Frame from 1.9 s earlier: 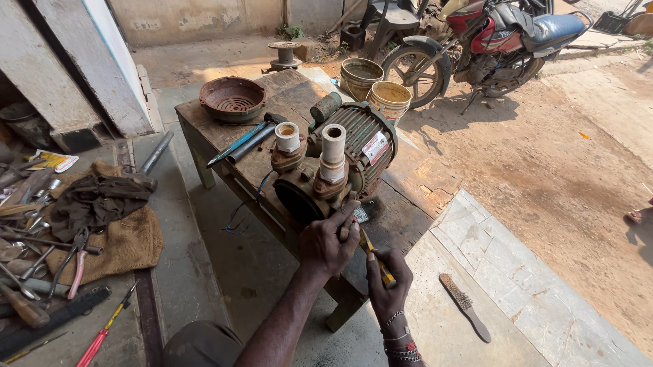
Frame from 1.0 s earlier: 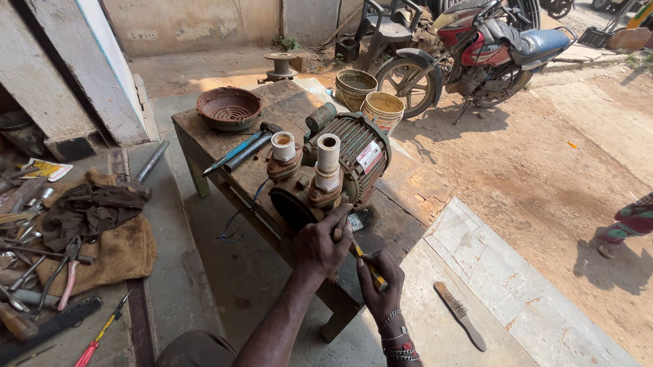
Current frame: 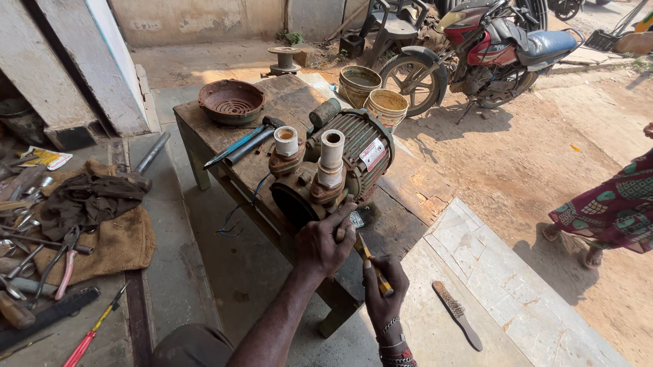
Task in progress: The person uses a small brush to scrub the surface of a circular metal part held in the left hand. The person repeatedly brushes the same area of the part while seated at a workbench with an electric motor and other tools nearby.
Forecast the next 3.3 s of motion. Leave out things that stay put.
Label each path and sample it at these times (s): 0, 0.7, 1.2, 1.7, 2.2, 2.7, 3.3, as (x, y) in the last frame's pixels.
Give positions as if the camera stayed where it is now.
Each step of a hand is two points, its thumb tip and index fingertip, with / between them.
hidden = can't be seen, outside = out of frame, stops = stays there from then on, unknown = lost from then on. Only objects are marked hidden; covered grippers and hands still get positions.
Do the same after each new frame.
round metal pump cover plate: (341, 232) (341, 239) (335, 237) (331, 256) (333, 258) (347, 235) (346, 236)
left hand: (354, 222)/(351, 199) (352, 223)/(350, 200) (351, 227)/(346, 203) (322, 260)/(311, 234) (301, 255)/(293, 242) (328, 222)/(315, 218) (321, 226)/(301, 216)
right hand: (365, 256)/(367, 259) (369, 253)/(369, 256) (358, 261)/(359, 260) (388, 274)/(392, 272) (388, 277)/(402, 268) (375, 272)/(391, 260) (371, 273)/(401, 259)

